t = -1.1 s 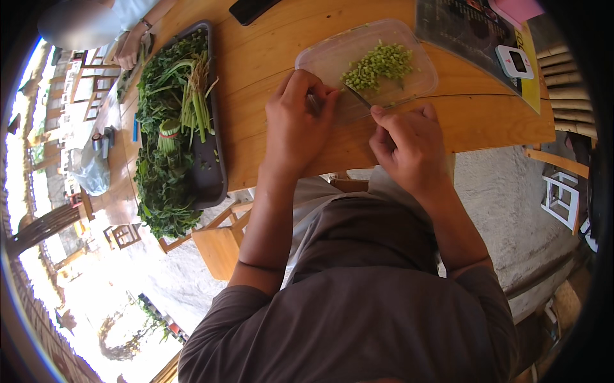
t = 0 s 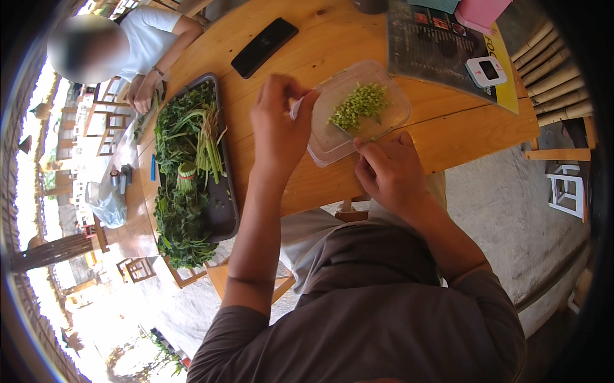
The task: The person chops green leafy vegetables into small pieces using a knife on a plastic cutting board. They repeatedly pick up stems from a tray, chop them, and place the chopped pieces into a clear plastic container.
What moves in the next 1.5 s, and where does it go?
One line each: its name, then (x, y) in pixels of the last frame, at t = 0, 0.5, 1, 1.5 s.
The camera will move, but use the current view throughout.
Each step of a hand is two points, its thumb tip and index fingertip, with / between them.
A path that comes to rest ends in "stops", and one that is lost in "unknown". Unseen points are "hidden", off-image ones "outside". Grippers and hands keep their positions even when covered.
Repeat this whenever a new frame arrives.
left hand: (311, 94)/(295, 91) (344, 69)/(335, 59) (311, 63)/(302, 57) (279, 124)/(274, 114)

